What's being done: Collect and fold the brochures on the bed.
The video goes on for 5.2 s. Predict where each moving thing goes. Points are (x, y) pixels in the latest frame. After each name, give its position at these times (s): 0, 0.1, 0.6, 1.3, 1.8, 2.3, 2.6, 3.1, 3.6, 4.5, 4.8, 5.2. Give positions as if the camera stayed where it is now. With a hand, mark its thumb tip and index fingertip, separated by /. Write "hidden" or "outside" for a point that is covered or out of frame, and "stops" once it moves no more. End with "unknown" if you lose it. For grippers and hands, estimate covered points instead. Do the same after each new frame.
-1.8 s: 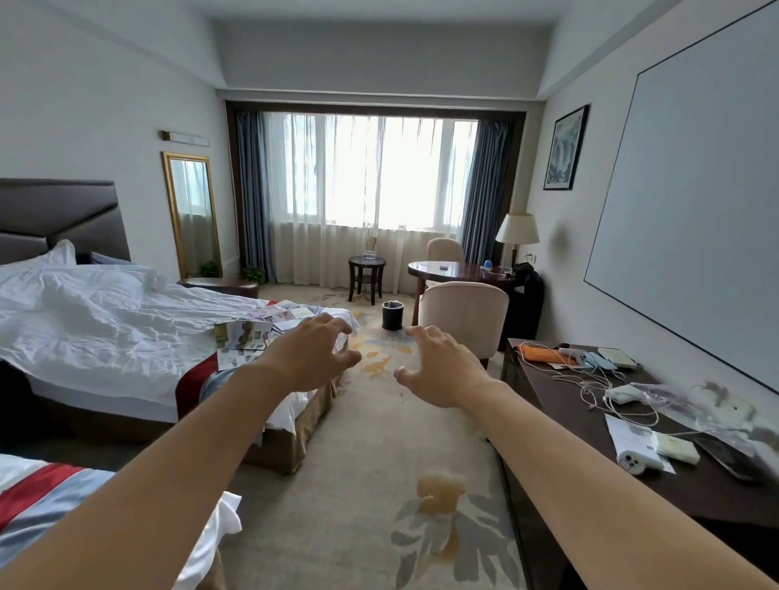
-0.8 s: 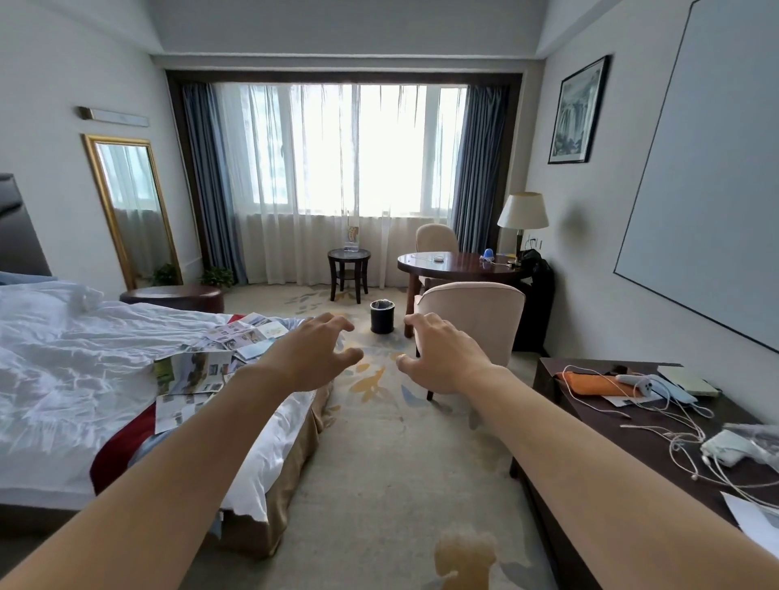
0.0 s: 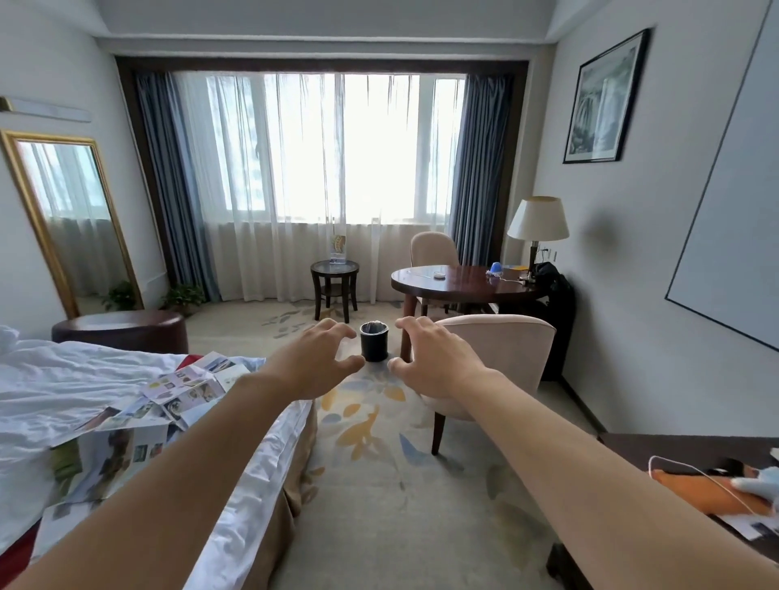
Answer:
left hand: (364, 356)/(355, 330) (360, 333)/(353, 311) (366, 285)/(360, 273) (339, 257)/(336, 247) (286, 256)/(279, 248) (228, 293)/(213, 291) (199, 326)/(184, 325) (208, 372)/(191, 378) (242, 405)/(227, 388) (227, 385)/(197, 402) stops
right hand: (390, 358)/(396, 322) (384, 337)/(392, 305) (381, 285)/(385, 266) (353, 262)/(354, 248) (290, 258)/(285, 247) (235, 299)/(223, 293) (210, 329)/(197, 325) (215, 367)/(206, 366) (243, 389)/(225, 386) (238, 382)/(232, 372) (237, 378)/(239, 365) (240, 375)/(246, 365)

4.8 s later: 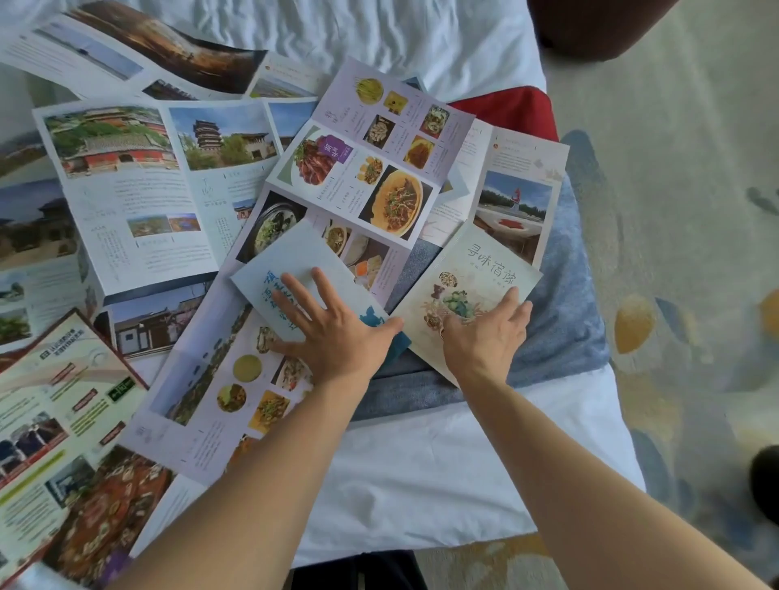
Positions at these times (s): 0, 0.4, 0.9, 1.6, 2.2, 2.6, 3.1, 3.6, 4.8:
light blue booklet with teal skyline: (319, 304) (319, 304) (319, 296) (326, 296) (328, 326) (369, 330) (463, 371) (471, 381) (467, 373)
cream booklet with food illustration: (466, 303) (465, 302) (491, 311) (459, 309) (404, 338) (397, 335) (482, 374) (492, 384) hidden
left hand: (404, 319)/(313, 270) (405, 316)/(312, 273) (390, 311)/(309, 262) (387, 339)/(325, 267) (350, 323)/(289, 274) (365, 336)/(325, 278) (440, 381)/(443, 331) (448, 399)/(466, 343) (226, 375)/(211, 354)
right hand: (454, 317)/(515, 287) (472, 317)/(528, 303) (521, 340)/(534, 320) (484, 333)/(493, 305) (421, 343)/(425, 316) (376, 346)/(428, 297) (487, 394)/(492, 335) (484, 403)/(472, 349) (272, 390)/(262, 348)

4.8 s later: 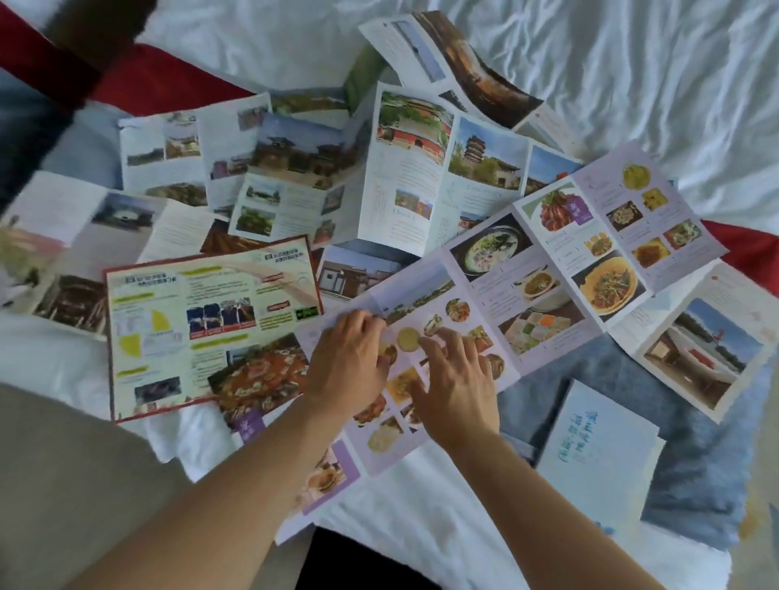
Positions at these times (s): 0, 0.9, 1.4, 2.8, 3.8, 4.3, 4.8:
purple food brochure with crab cover: (469, 319) (464, 311) (487, 310) (530, 287) (611, 259) (610, 260) (610, 276)
left hand: (387, 349)/(382, 325) (308, 326)/(289, 327) (314, 291)/(324, 294) (405, 276)/(414, 257) (529, 257)/(524, 219) (535, 246)/(537, 226) (566, 235)/(555, 203)
right hand: (415, 382)/(423, 342) (362, 374)/(385, 327) (395, 342)/(388, 332) (462, 316)/(499, 290) (593, 285)/(590, 274) (594, 285)/(592, 283) (619, 277)/(608, 255)

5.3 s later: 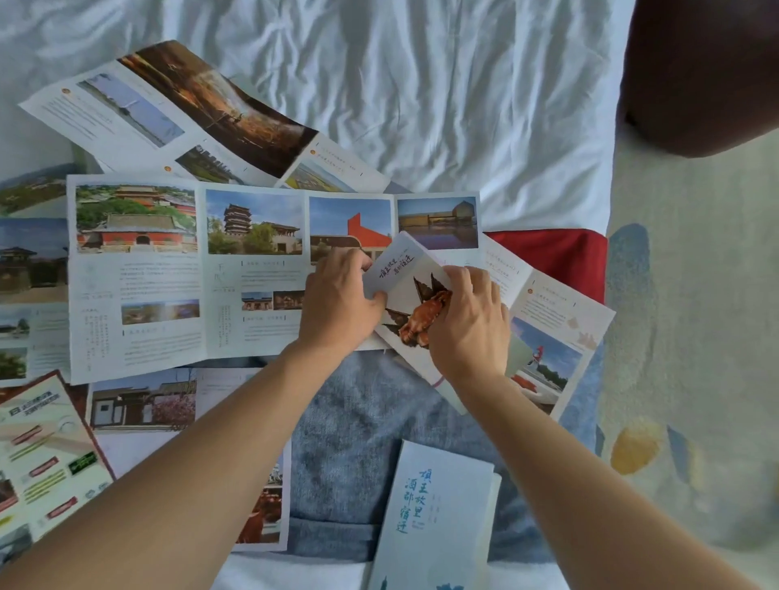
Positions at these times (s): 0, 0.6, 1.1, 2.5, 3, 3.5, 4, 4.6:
purple food brochure with crab cover: (430, 316) (435, 328) (422, 364) (430, 532) (425, 524) (431, 527) stops
pale blue landmark brochure with horse statue cover: (219, 277) (219, 277) (219, 277) (219, 277) (219, 277) (219, 277) (219, 277) (236, 272)
left hand: (379, 293)/(364, 269) (388, 302)/(381, 271) (385, 353)/(374, 326) (412, 552)/(426, 507) (410, 539)/(424, 501) (429, 508)/(434, 474) (325, 384)/(324, 355) (136, 314)/(49, 273)
right hand: (451, 309)/(447, 274) (463, 312)/(459, 279) (465, 378)/(466, 331) (448, 559)/(463, 497) (434, 514)/(448, 469) (459, 483)/(465, 444) (356, 405)/(363, 361) (196, 359)/(215, 304)

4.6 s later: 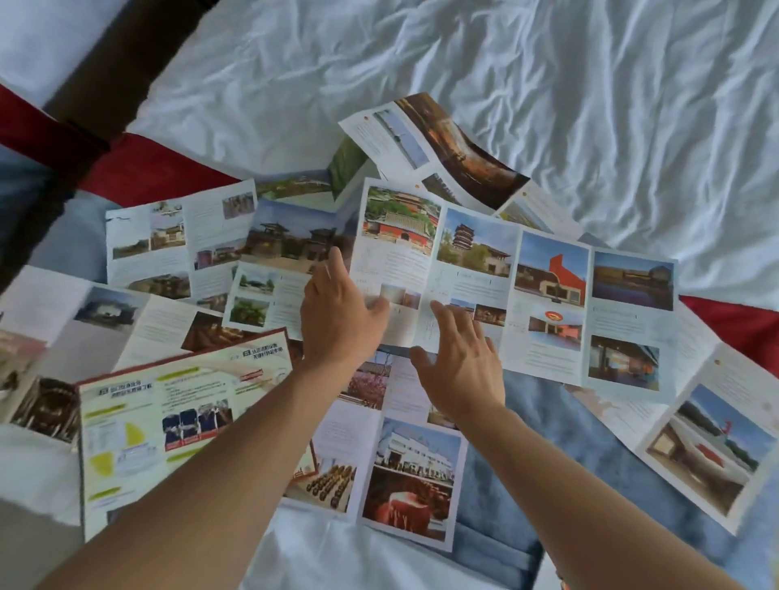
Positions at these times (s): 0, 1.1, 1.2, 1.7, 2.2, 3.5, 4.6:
pale blue landmark brochure with horse statue cover: (438, 280) (527, 300) (527, 304) (571, 306) (580, 316) (680, 330) (653, 369)
left hand: (382, 293)/(332, 246) (501, 323)/(466, 282) (466, 299)/(424, 260) (510, 272)/(499, 255) (505, 312)/(471, 278) (662, 363)/(578, 307) (625, 391)/(596, 352)
right hand: (414, 344)/(437, 301) (524, 319)/(517, 322) (526, 321)/(519, 326) (538, 326)/(533, 324) (603, 353)/(649, 330) (757, 340)/(702, 352) (684, 400)/(690, 366)

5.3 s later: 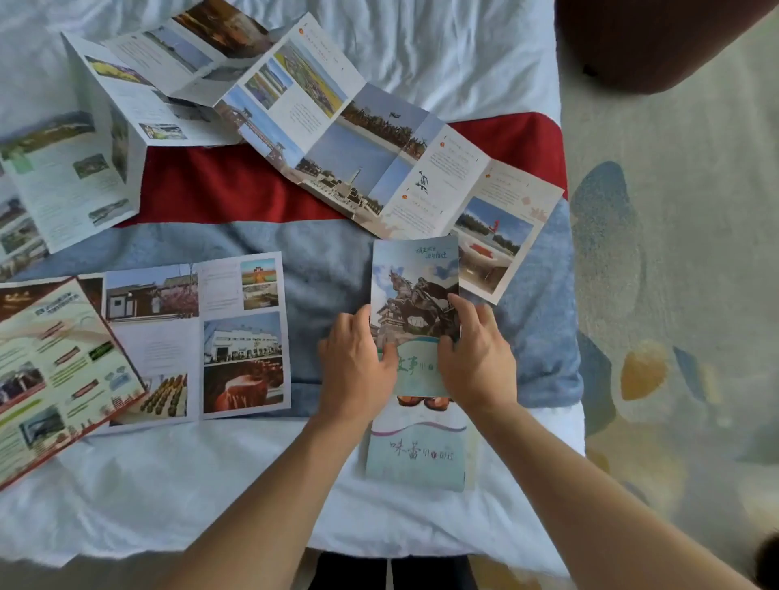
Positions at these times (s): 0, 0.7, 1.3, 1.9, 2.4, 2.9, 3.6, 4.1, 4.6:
pale blue landmark brochure with horse statue cover: (415, 316) (423, 395) (422, 399) (425, 398) (426, 399) (430, 392) stops
long white scenic brochure with sunset photo: (335, 137) (335, 137) (335, 137) (335, 137) (335, 137) (335, 137) (335, 137) (337, 145) (406, 184)
left hand: (390, 340)/(369, 309) (391, 429)/(381, 381) (420, 406)/(422, 357) (407, 400)/(420, 360) (405, 405)/(419, 360) (417, 317)/(413, 299) (289, 176)/(283, 137) (269, 146)/(262, 119) (317, 166)/(329, 146)
right hand: (453, 334)/(454, 293) (456, 431)/(462, 390) (412, 412)/(433, 340) (439, 382)/(439, 346) (446, 406)/(441, 364) (439, 314)/(432, 286) (341, 228)/(346, 188) (337, 234)/(344, 194) (351, 210)/(368, 189)

